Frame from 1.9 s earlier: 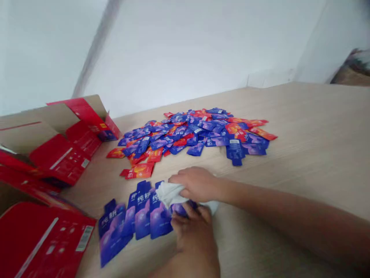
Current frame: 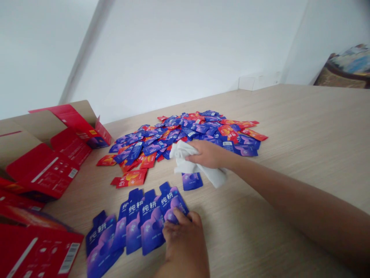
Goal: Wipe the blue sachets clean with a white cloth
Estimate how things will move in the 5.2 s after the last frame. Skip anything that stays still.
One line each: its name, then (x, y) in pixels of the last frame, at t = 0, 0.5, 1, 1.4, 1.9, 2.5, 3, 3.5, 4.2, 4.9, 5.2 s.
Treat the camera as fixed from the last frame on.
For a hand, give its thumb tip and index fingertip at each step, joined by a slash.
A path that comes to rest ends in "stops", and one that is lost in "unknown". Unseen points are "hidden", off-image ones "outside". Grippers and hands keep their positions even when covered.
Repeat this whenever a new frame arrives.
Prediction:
white cloth: (186, 158) (185, 171) (180, 184) (180, 180) (177, 176) (176, 186) (177, 180) (181, 173) (180, 179) (182, 179) (184, 177)
blue sachet: (191, 179) (189, 179) (187, 196) (188, 196) (187, 193) (187, 197) (187, 195) (186, 194) (187, 196) stops
left hand: (184, 226)/(186, 217) (179, 223)/(182, 216) (183, 224)/(182, 203) (188, 231)/(186, 205) (186, 226)/(186, 206) (180, 218)/(182, 207) (182, 217)/(183, 207) (182, 217)/(182, 208) (183, 220)/(184, 208) (185, 220)/(185, 210) (187, 220)/(186, 210)
right hand: (187, 159)/(184, 155) (189, 176)/(186, 169) (183, 189)/(181, 181) (188, 179)/(180, 176) (185, 177)/(177, 171) (184, 186)/(177, 180) (186, 180)/(179, 174) (188, 174)/(183, 169) (187, 179)/(181, 173) (189, 180)/(184, 174) (190, 178)/(186, 173)

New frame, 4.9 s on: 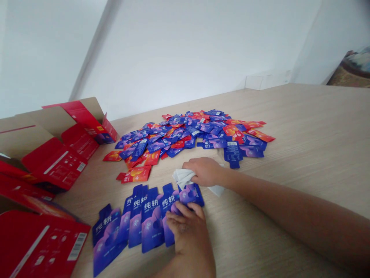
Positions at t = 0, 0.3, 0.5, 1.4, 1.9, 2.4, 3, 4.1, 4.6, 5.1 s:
white cloth: (184, 177) (187, 175) (186, 177) (187, 172) (187, 168) (187, 169) (187, 169) (184, 167) stops
right hand: (191, 178)/(187, 172) (193, 176)/(189, 171) (193, 178)/(187, 172) (194, 174)/(189, 168) (194, 171)/(190, 165) (194, 172)/(190, 165) (194, 173)/(190, 166) (192, 169)/(185, 164) stops

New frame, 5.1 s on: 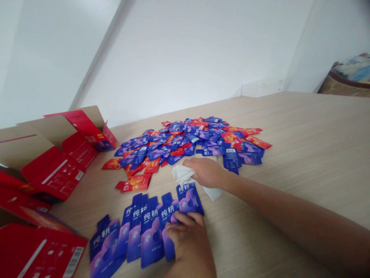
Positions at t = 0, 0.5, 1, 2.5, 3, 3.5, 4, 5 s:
white cloth: (185, 174) (185, 173) (184, 185) (189, 177) (193, 172) (186, 183) (184, 187) (183, 199)
right hand: (192, 175)/(185, 169) (192, 174)/(185, 169) (193, 188)/(186, 182) (195, 176)/(190, 172) (200, 171)/(194, 167) (193, 185)/(187, 179) (193, 187)/(185, 181) (190, 198)/(184, 192)

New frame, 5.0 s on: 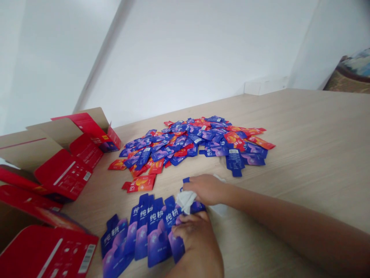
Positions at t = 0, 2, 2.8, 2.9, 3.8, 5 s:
white cloth: (187, 199) (188, 185) (188, 185) (189, 179) (184, 195) (188, 184)
right hand: (194, 198)/(188, 192) (195, 187)/(189, 181) (195, 184)/(189, 179) (194, 180)/(190, 174) (193, 194)/(186, 187) (194, 184)/(189, 178)

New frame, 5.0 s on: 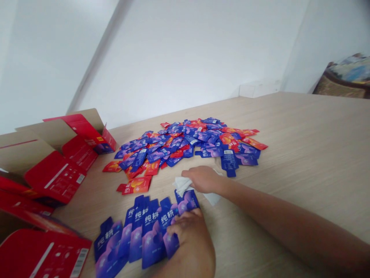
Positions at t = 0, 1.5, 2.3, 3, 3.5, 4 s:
white cloth: (184, 185) (178, 199) (182, 189) (184, 185) (182, 187) (223, 153)
right hand: (190, 185)/(185, 179) (187, 198)/(181, 190) (189, 191)/(183, 184) (190, 186)/(185, 179) (188, 189)/(183, 182) (228, 154)/(226, 151)

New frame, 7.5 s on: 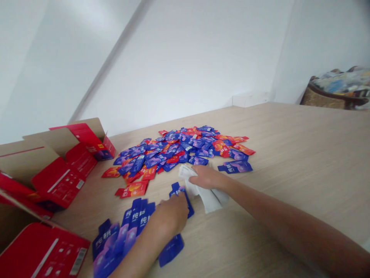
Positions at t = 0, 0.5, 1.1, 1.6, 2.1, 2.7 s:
white cloth: (199, 188) (206, 183) (195, 206) (194, 205) (195, 187) (184, 196)
blue sachet: (181, 198) (170, 203) (159, 208) (159, 211) (155, 209) (155, 209)
blue sachet: (199, 185) (200, 188) (187, 210) (188, 212) (188, 204) (190, 201)
right hand: (192, 180)/(191, 176) (199, 177)/(200, 170) (186, 199)/(188, 187) (183, 204)/(183, 191) (185, 180)/(185, 173) (189, 197)/(180, 191)

